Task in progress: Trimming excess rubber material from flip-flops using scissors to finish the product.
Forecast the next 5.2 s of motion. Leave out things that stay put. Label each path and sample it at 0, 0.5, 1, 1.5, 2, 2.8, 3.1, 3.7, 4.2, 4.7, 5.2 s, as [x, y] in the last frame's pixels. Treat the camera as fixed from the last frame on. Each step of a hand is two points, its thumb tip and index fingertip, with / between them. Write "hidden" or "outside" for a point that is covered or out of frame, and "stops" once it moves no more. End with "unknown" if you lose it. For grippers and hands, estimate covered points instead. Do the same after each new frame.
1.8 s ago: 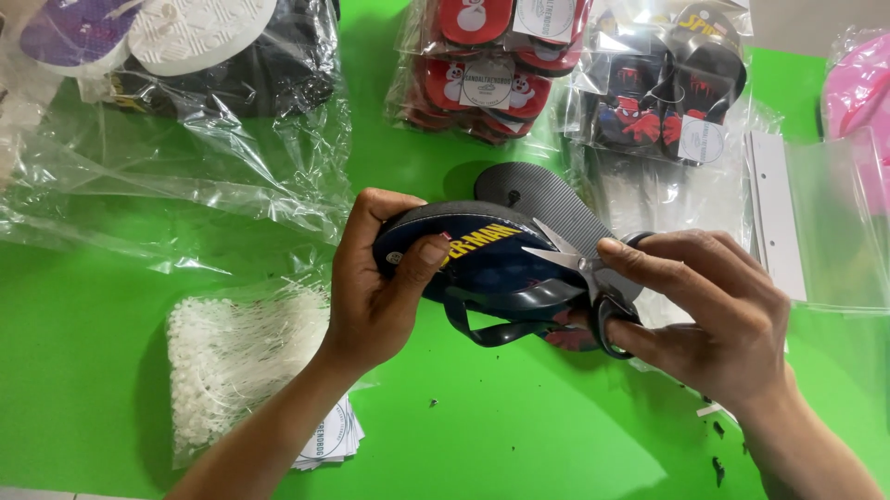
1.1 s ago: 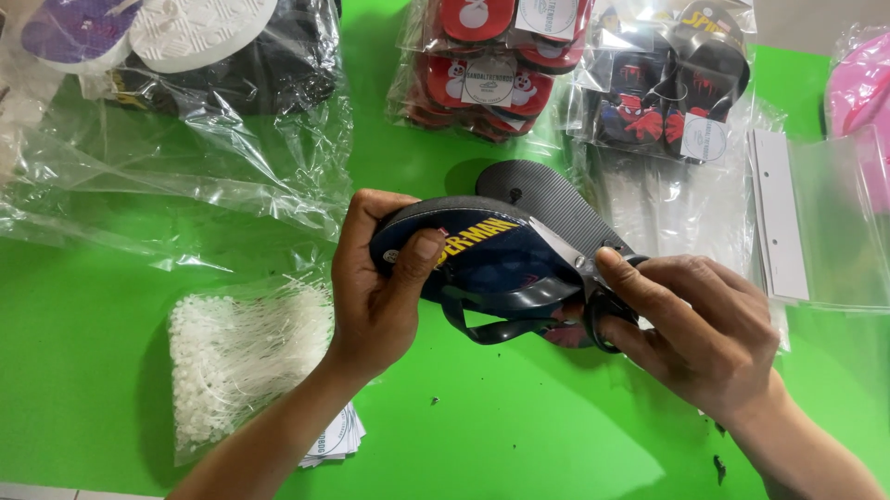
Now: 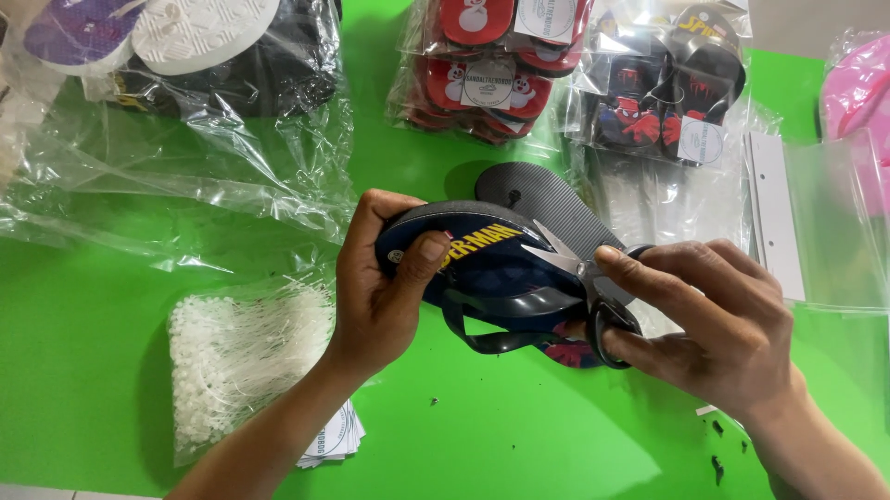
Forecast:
black-handled scissors: [588, 275] [587, 274] [585, 275] [583, 273] [583, 279] [582, 278] [583, 274] [607, 252] [583, 271] [600, 261] [595, 244]
left hand: [434, 239]/[426, 225] [433, 236]/[425, 225] [433, 236]/[426, 223] [433, 234]/[422, 223] [435, 238]/[427, 226] [436, 236]/[430, 226] [435, 233]/[427, 224] [435, 234]/[427, 222] [449, 245]/[437, 230] [451, 246]/[440, 230] [475, 261]/[459, 243]
right hand: [601, 331]/[609, 259] [597, 325]/[607, 258] [594, 328]/[604, 259] [597, 322]/[604, 261] [596, 332]/[600, 261] [590, 328]/[598, 260] [595, 319]/[599, 262] [589, 315]/[613, 228] [595, 325]/[600, 247] [596, 314]/[616, 243] [546, 264]/[594, 219]

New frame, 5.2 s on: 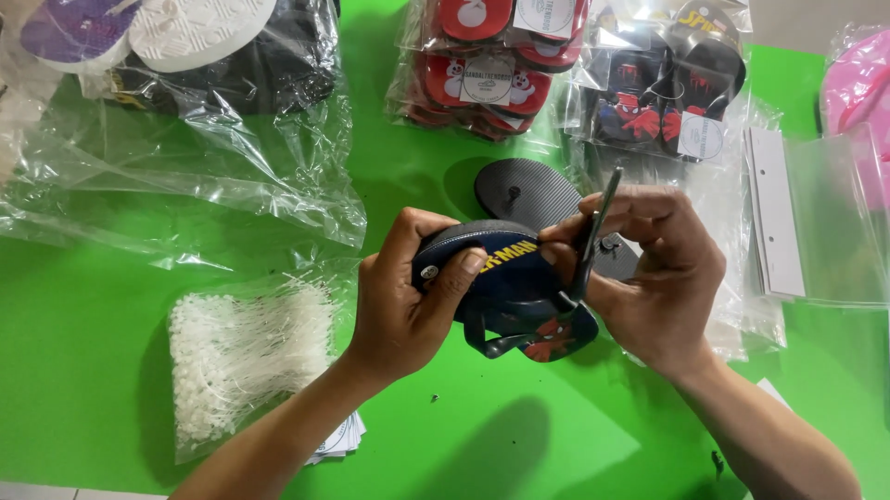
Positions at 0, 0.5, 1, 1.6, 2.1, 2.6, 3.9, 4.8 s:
black-handled scissors: [594, 239] [626, 222] [562, 255] [566, 259] [566, 259] [587, 256] [586, 238] [583, 242]
black Spider-Man flip-flop: [505, 285] [507, 282] [490, 271] [492, 270] [490, 270] [497, 263] [503, 255] [500, 254]
left hand: [474, 256]/[458, 239] [455, 238]/[442, 231] [438, 228]/[426, 217] [442, 230]/[430, 221] [442, 229]/[428, 220] [449, 239]/[436, 223] [390, 188]/[417, 184] [445, 203]/[441, 237]
right hand: [545, 260]/[593, 215] [570, 253]/[619, 208] [549, 316]/[571, 238] [568, 299]/[573, 241] [564, 300]/[572, 246] [557, 315]/[577, 232] [552, 293]/[557, 238] [551, 288]/[554, 246]

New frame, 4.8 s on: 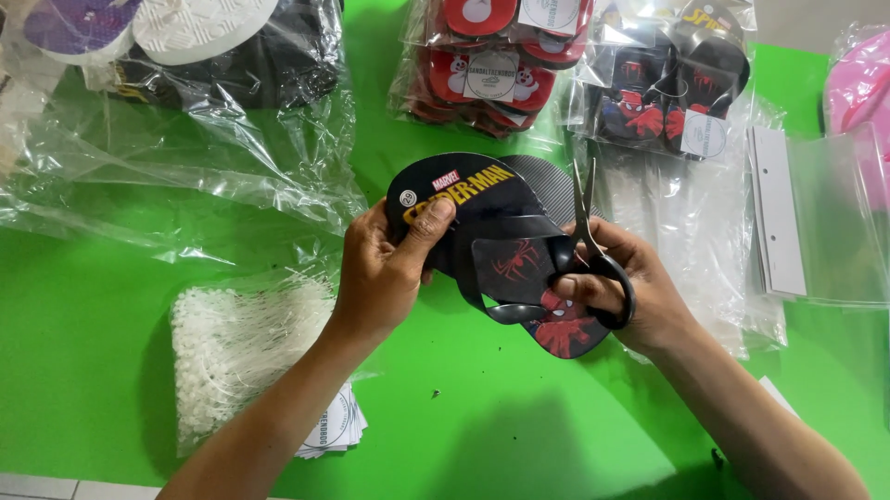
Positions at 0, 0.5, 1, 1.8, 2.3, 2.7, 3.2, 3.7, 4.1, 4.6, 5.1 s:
black-handled scissors: [585, 239] [610, 250] [594, 269] [594, 276] [633, 245] [614, 259] [667, 238] [622, 293] [577, 315] [598, 290] [570, 297]
black Spider-Man flip-flop: [503, 250] [544, 191] [527, 213] [519, 217] [499, 247] [491, 280] [487, 275] [496, 262] stops
black Spider-Man flip-flop: [558, 218] [558, 218] [558, 218] [558, 218] [558, 218] [576, 218] [611, 183] [531, 229] [486, 287] [495, 306] [501, 304]
left hand: [449, 198]/[445, 232] [484, 252]/[514, 231] [533, 298]/[505, 239] [470, 228]/[485, 234] [444, 208]/[448, 208] [459, 231]/[451, 195] [455, 224]/[448, 196] [485, 289]/[474, 179] [504, 262]/[494, 217] [531, 289]/[513, 258] [517, 292]/[495, 270]
right hand: [554, 284]/[556, 242] [580, 238]/[572, 203] [559, 248]/[537, 214] [559, 267]/[551, 225] [589, 268]/[599, 219] [579, 293]/[618, 227] [614, 269]/[670, 204] [555, 332]/[610, 271] [529, 353]/[558, 285] [562, 332]/[591, 262] [550, 316]/[577, 269]

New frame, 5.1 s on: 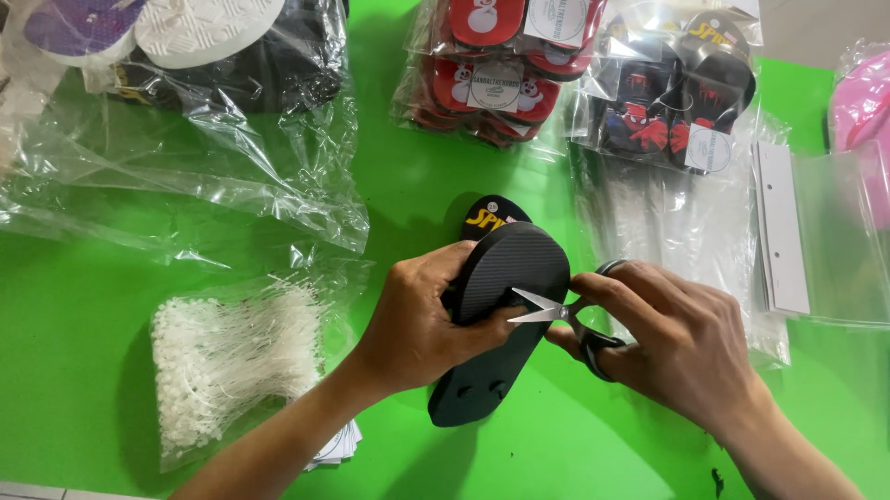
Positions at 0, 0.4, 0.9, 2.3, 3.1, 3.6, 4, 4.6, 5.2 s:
black-handled scissors: [570, 314] [575, 321] [571, 320] [578, 327] [585, 337] [586, 335] [586, 337] [575, 321] [559, 304]
black Spider-Man flip-flop: [499, 325] [505, 329] [503, 332] [499, 337] [499, 343] [499, 342] [498, 344] [496, 357] [492, 373]
left hand: [516, 309]/[494, 286] [525, 321]/[508, 260] [528, 324]/[508, 290] [529, 330]/[514, 298] [528, 337]/[525, 290] [529, 338]/[522, 295] [530, 341]/[521, 292] [506, 275]/[509, 258] [490, 267]/[503, 278]
right hand: [550, 333]/[578, 286] [557, 350]/[599, 299] [562, 340]/[596, 301] [565, 348]/[606, 322] [562, 374]/[604, 334] [564, 364]/[604, 330] [565, 370]/[611, 336] [546, 347]/[573, 285] [570, 296]/[565, 269]

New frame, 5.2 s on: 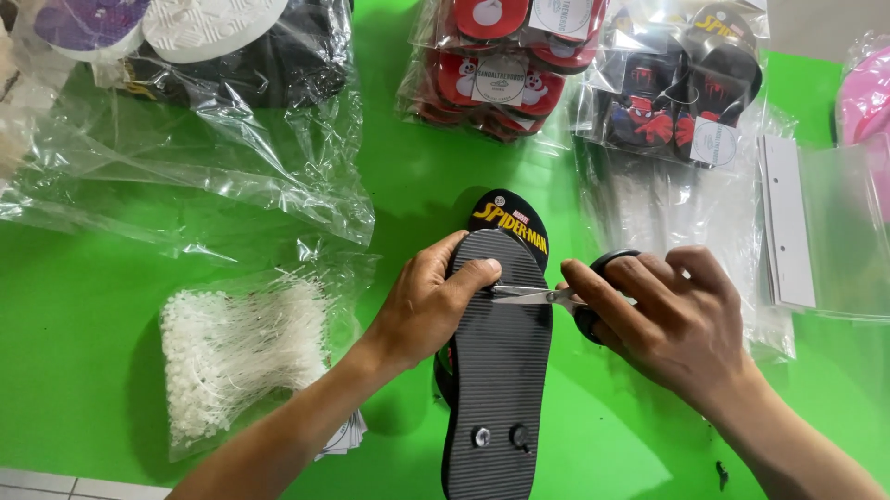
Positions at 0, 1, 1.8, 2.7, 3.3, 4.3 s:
black-handled scissors: [563, 296] [555, 295] [559, 295] [568, 300] [579, 305] [574, 315]
black Spider-Man flip-flop: [496, 364] [497, 366] [497, 368] [513, 320] [523, 305] [520, 296]
left hand: [494, 259]/[507, 270] [490, 263]/[486, 290] [490, 262]/[485, 292] [488, 276]/[491, 262] [509, 293]/[496, 271] [507, 290]/[478, 280]
right hand: [574, 288]/[568, 261] [563, 287]/[561, 265] [568, 287]/[564, 267] [580, 303]/[574, 281] [587, 301]/[590, 283] [610, 321]/[579, 301]

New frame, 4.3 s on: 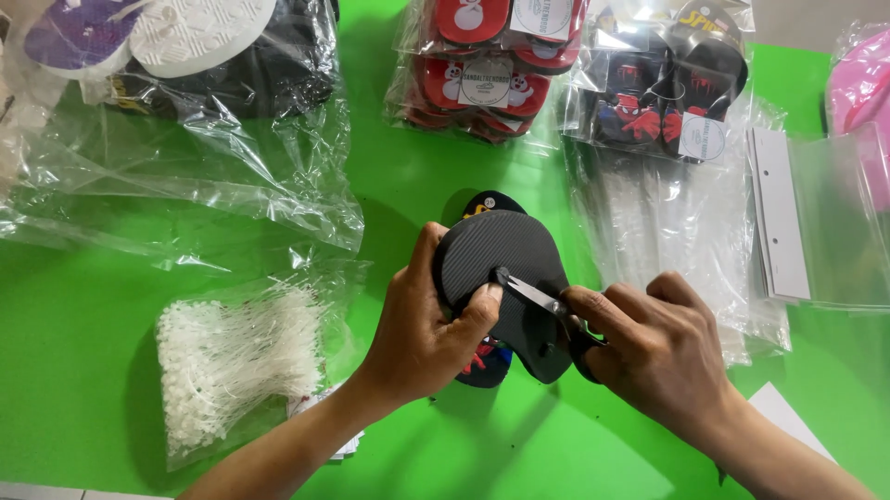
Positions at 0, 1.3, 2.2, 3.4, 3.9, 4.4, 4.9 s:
black-handled scissors: [565, 311] [562, 307] [623, 276] [626, 307] [662, 248] [663, 228] [671, 229]
black Spider-Man flip-flop: [506, 294] [503, 291] [459, 238] [504, 297] [505, 268] [502, 262] [499, 257]
left hand: [493, 289]/[464, 279] [494, 292]/[472, 274] [401, 230]/[375, 180] [486, 285]/[484, 286] [571, 386]/[539, 389] [543, 317]/[543, 321] [500, 271]/[504, 236]
right hand: [600, 316]/[568, 298] [579, 299]/[569, 296] [572, 304]/[577, 254] [576, 320]/[596, 285] [604, 270]/[619, 247] [611, 254]/[618, 238] [637, 245]/[611, 229]

